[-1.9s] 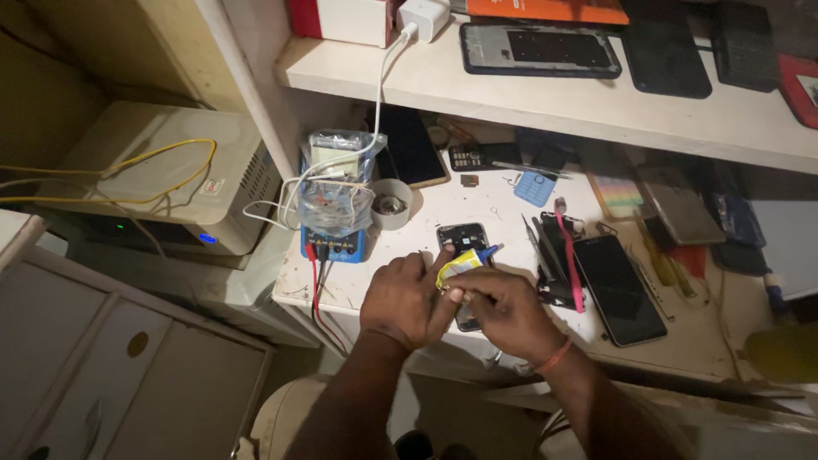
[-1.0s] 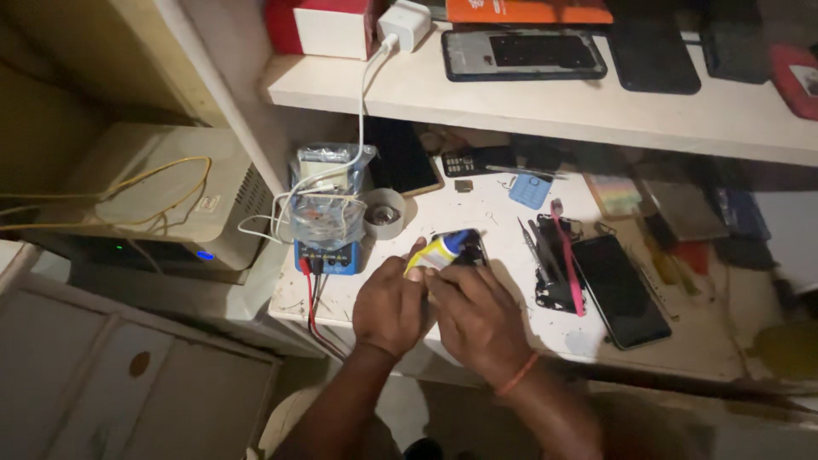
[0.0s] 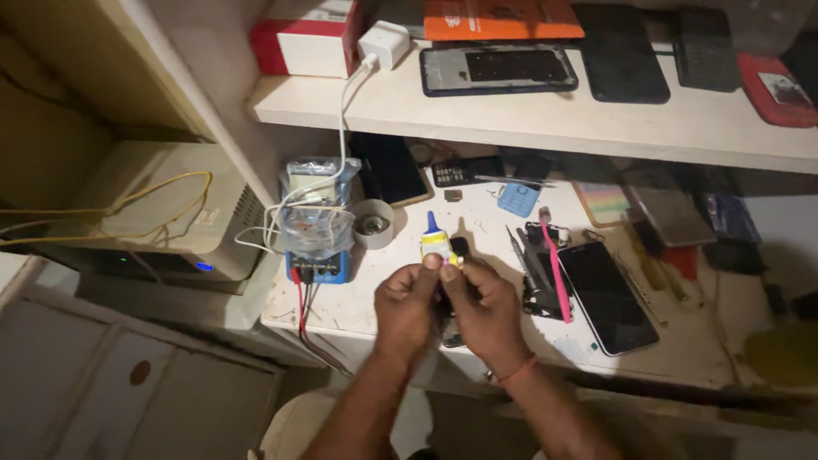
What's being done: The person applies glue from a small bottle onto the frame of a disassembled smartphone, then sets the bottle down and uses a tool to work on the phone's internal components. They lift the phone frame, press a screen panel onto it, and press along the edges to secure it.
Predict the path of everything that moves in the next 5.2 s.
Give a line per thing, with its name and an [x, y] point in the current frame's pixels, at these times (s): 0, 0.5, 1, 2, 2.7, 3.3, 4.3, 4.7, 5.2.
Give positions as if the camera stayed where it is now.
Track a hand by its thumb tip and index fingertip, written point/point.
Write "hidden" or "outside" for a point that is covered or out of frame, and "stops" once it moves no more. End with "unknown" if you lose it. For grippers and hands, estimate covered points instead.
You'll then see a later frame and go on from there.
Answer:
yellow and white glue tube: [436, 248] [486, 252] [487, 254] [472, 274] [472, 270] [476, 263] [469, 263] [498, 246] [476, 255]
small blue glue cap: [432, 221] [451, 242] [461, 254] hidden hidden [450, 267] [461, 258] [465, 255] [451, 261]
left hand: [432, 263]/[441, 284] [449, 244]/[439, 221] [464, 254]/[464, 246] [449, 289]/[435, 289] [452, 273]/[443, 277] [458, 271]/[451, 263] [441, 259]/[441, 282] [446, 244]/[448, 271] [434, 249]/[442, 281]
right hand: [447, 272]/[442, 275] [500, 254]/[489, 245] [495, 252]/[483, 248] [479, 268]/[470, 268] [482, 263]/[474, 262] [484, 256]/[474, 257] [478, 258]/[471, 251] [504, 243]/[494, 239] [488, 254]/[479, 246]

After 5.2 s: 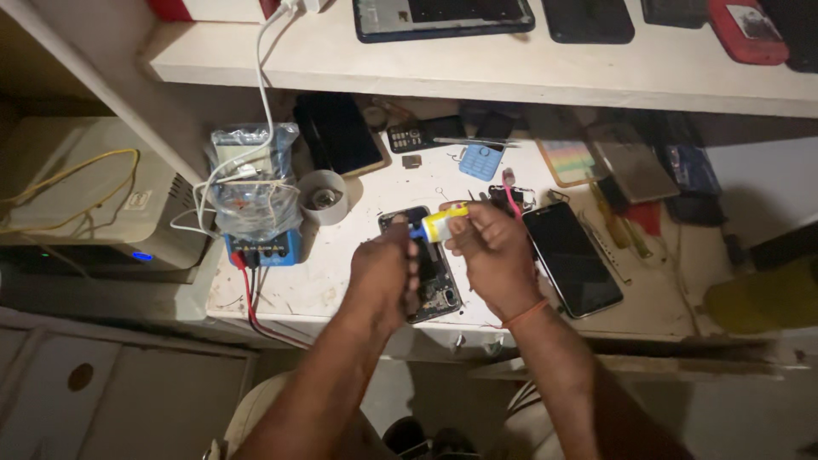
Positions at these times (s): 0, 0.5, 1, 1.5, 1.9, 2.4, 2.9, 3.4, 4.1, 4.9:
yellow and white glue tube: [441, 225] [448, 224] [434, 229] [445, 225] [450, 216] [495, 203] [438, 207] [426, 206] stops
small blue glue cap: [415, 233] [417, 234] [408, 238] [403, 235] [399, 232] [362, 239] hidden hidden hidden hidden
left hand: [398, 221]/[408, 253] [428, 235]/[427, 224] [388, 215]/[398, 255] [420, 236]/[422, 238] [387, 222]/[400, 246] [376, 242]/[366, 229] [406, 249]/[380, 231] [410, 248]/[387, 238] stops
right hand: [453, 223]/[444, 215] [460, 219]/[449, 214] [447, 227]/[440, 215] [457, 219]/[448, 212] [461, 214]/[453, 208] [510, 195]/[496, 198] [434, 216]/[434, 197] [424, 212]/[421, 197] stops

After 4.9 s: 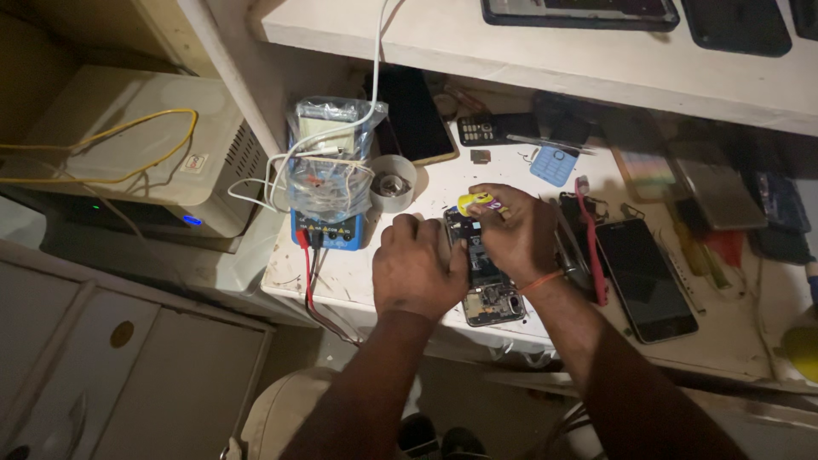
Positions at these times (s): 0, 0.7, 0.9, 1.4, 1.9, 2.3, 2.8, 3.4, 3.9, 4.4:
yellow and white glue tube: [474, 203] [476, 203] [476, 203] [480, 202] [485, 202] [487, 201] [491, 200] [496, 200] [502, 199] [510, 198]
left hand: [459, 249]/[432, 233] [462, 254]/[457, 242] [460, 258]/[453, 244] [458, 259]/[454, 246] [459, 257]/[453, 252] stops
right hand: [473, 208]/[474, 191] [476, 206]/[474, 191] [477, 205]/[474, 190] [480, 205]/[478, 190] [487, 203]/[484, 191] [496, 203]/[485, 190] [498, 203]/[490, 187] [496, 202]/[496, 186] [500, 200]/[500, 189] [510, 201]/[507, 192]

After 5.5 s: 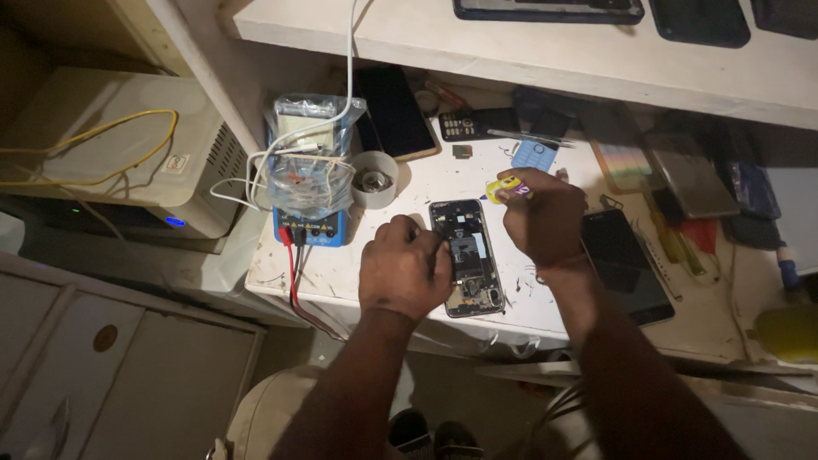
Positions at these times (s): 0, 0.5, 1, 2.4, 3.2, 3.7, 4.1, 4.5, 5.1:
yellow and white glue tube: [504, 190] [500, 192] [499, 194] [501, 201] [502, 204] [501, 209] [502, 212] [504, 222] [508, 226]
right hand: [505, 187]/[500, 181] [498, 190]/[493, 187] [504, 199]/[496, 193] [504, 200]/[498, 187] [503, 204]/[497, 192] [508, 209]/[498, 197] [507, 218]/[498, 201] [510, 226]/[499, 214] [515, 229]/[501, 216]

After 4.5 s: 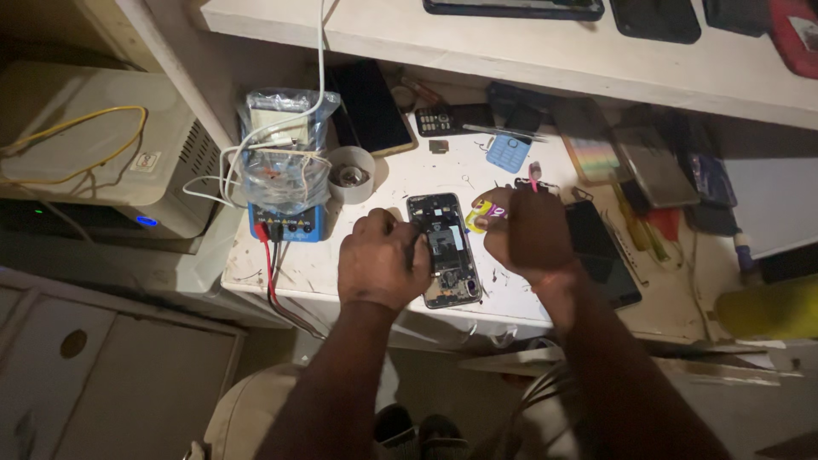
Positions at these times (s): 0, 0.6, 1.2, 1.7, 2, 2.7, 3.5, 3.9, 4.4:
yellow and white glue tube: [482, 216] [485, 219] [481, 207] [510, 184] [506, 190] [509, 192] [494, 215] [488, 219] [486, 220]
right hand: [487, 219]/[477, 208] [493, 222]/[478, 210] [483, 206]/[477, 197] [513, 185]/[518, 161] [531, 178]/[502, 178] [532, 176]/[509, 173] [520, 169]/[514, 197] [507, 176]/[505, 198] [497, 178]/[501, 200]

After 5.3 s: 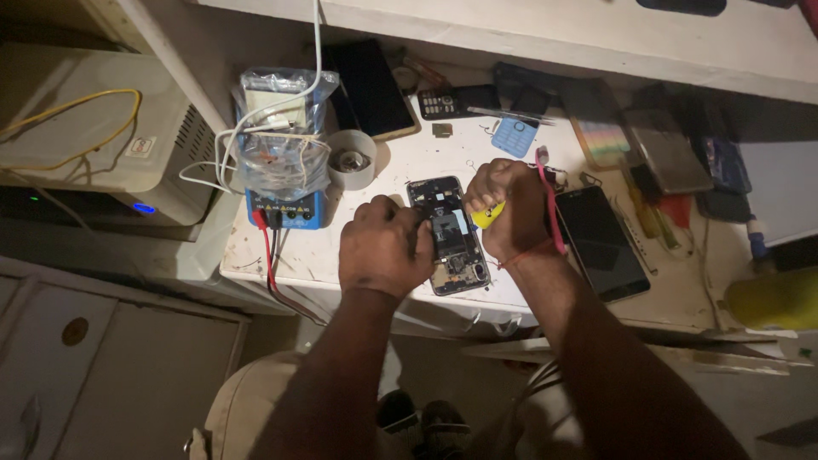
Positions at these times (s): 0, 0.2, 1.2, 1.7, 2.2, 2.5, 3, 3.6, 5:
yellow and white glue tube: [487, 213] [488, 215] [492, 226] [495, 230] [494, 233] [495, 235] [496, 240] [498, 249] [501, 262]
right hand: [500, 171]/[506, 193] [500, 173]/[507, 194] [503, 179]/[508, 201] [507, 180]/[512, 211] [505, 186]/[512, 216] [504, 182]/[512, 217] [507, 189]/[511, 216] [507, 195]/[512, 228] [509, 215]/[512, 245]

